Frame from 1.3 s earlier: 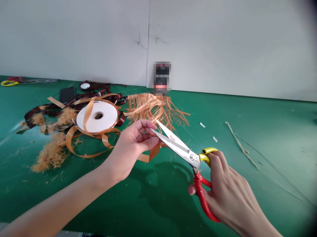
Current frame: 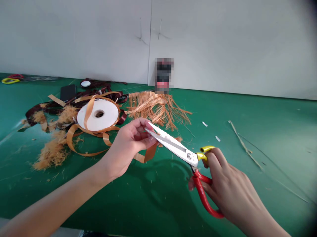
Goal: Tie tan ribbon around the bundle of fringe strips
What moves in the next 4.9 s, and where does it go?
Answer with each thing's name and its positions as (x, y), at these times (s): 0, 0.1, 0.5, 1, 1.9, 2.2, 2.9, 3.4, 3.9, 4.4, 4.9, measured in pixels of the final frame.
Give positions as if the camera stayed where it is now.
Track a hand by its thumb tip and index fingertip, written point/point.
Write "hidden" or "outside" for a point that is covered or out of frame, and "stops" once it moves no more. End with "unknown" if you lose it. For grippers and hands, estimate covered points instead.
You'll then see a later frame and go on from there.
red and yellow handled scissors: (193, 159) (193, 159) (194, 161) (202, 150) (199, 153) stops
tan satin ribbon: (151, 153) (151, 153) (152, 153) (158, 144) (154, 135) (157, 131) (169, 129) (171, 132) stops
left hand: (159, 138)/(152, 131) (159, 138)/(152, 131) (160, 141)/(153, 132) (169, 128)/(161, 125) (168, 119)/(164, 113) (169, 120)/(167, 112) (175, 127)/(173, 118) (176, 131)/(175, 124) (176, 131)/(174, 123) (176, 131)/(173, 123) (176, 134)/(173, 125)
right hand: (195, 171)/(204, 171) (197, 169)/(204, 170) (198, 168)/(204, 171) (204, 161)/(209, 168) (175, 129)/(178, 119) (175, 118)/(170, 124) (184, 114)/(184, 120) (187, 107)/(188, 113) (200, 96)/(196, 105) (203, 95)/(202, 107) (221, 88)/(215, 101)

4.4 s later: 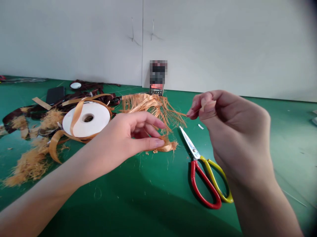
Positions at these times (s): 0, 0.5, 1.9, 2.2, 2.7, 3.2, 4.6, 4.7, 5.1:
tan satin ribbon: (164, 141) (162, 143) (159, 149) (159, 149) (153, 142) (158, 137) (158, 139) (158, 140) (157, 143)
left hand: (168, 140)/(165, 130) (168, 143)/(165, 133) (160, 151)/(163, 141) (161, 152)/(162, 136) (156, 131)/(158, 118) (156, 128)/(160, 125) (162, 130)/(159, 125) (160, 130)/(159, 128) (160, 123)/(154, 113)
right hand: (198, 98)/(197, 113) (218, 90)/(211, 105) (226, 107)/(214, 98) (217, 93)/(212, 92) (162, 132)/(160, 140) (166, 133)/(162, 147) (167, 130)/(163, 132) (166, 128)/(163, 131) (164, 122)/(166, 127)

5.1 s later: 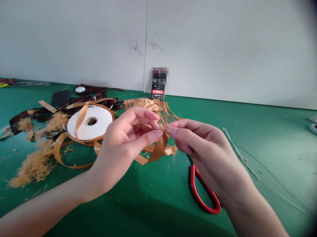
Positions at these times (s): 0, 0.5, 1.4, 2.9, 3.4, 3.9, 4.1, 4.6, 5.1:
tan satin ribbon: (159, 147) (156, 145) (162, 149) (157, 157) (156, 163) (157, 155) (157, 154) stops
left hand: (162, 129)/(157, 120) (162, 126)/(161, 120) (158, 123)/(159, 117) (170, 144)/(165, 129) (172, 153)/(164, 134) (166, 140)/(165, 126) (169, 139)/(167, 130) (168, 139)/(162, 127) (167, 140)/(160, 125)
right hand: (166, 128)/(168, 133) (164, 144)/(176, 127) (164, 143)/(177, 133) (164, 126)/(164, 138) (162, 133)/(166, 140) (162, 137)/(164, 125) (161, 139)/(167, 128) (162, 138)/(167, 128) (164, 137)/(170, 127)

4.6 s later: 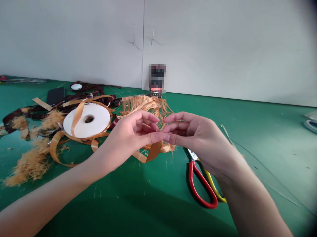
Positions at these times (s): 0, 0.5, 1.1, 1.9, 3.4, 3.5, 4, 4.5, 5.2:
tan satin ribbon: (155, 150) (153, 149) (151, 155) (150, 159) (153, 148) (154, 147) (154, 144) (157, 151) (159, 155)
left hand: (165, 135)/(159, 123) (165, 137)/(157, 122) (166, 139)/(157, 123) (167, 143)/(157, 126) (164, 131)/(159, 133) (163, 130)/(158, 132) (163, 127)/(159, 124) (166, 137)/(157, 128) (168, 144)/(160, 141)
right hand: (159, 134)/(164, 124) (161, 133)/(167, 123) (165, 131)/(166, 121) (174, 127)/(183, 115) (163, 132)/(169, 119) (163, 132)/(171, 120) (174, 118)/(173, 116) (168, 136)/(168, 121) (180, 119)/(196, 111)

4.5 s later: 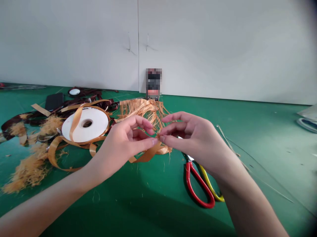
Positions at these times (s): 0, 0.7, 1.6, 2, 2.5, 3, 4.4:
red and yellow handled scissors: (190, 160) (190, 160) (190, 160) (193, 161) (193, 161) (201, 157) (174, 170)
tan satin ribbon: (151, 153) (153, 157) (148, 155) (140, 169) (137, 165) (137, 162) (138, 161)
left hand: (159, 139)/(151, 131) (161, 145)/(153, 143) (160, 140)/(157, 137) (154, 148)/(152, 148) (144, 147)/(143, 146) (143, 145)/(142, 144) (145, 155)/(145, 155)
right hand: (161, 138)/(161, 124) (172, 121)/(186, 114) (160, 128)/(160, 135) (186, 162)/(192, 162) (196, 176)/(202, 173) (200, 167)/(208, 169) (175, 184)/(184, 170)

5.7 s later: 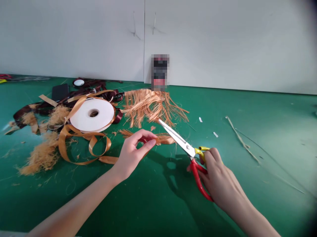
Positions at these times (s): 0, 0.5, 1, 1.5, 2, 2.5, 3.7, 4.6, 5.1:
red and yellow handled scissors: (192, 152) (204, 150) stops
tan satin ribbon: (149, 147) (152, 149) (155, 146) (170, 133) (170, 134) (168, 144) (162, 143) (168, 136) (167, 139)
left hand: (156, 140)/(156, 140) (157, 137)/(157, 137) (175, 131)/(172, 133) (179, 117)/(176, 122) (177, 111)/(172, 115) (186, 123)/(171, 115) (181, 126)/(168, 115) (180, 123)/(173, 116) (177, 122)/(175, 117)
right hand: (194, 161)/(202, 166) (203, 157)/(214, 167) (202, 144)/(209, 150) (183, 121)/(179, 130) (182, 116)/(180, 122) (184, 117)/(181, 122) (184, 109)/(190, 100) (180, 114)/(191, 105) (186, 110)/(208, 98)

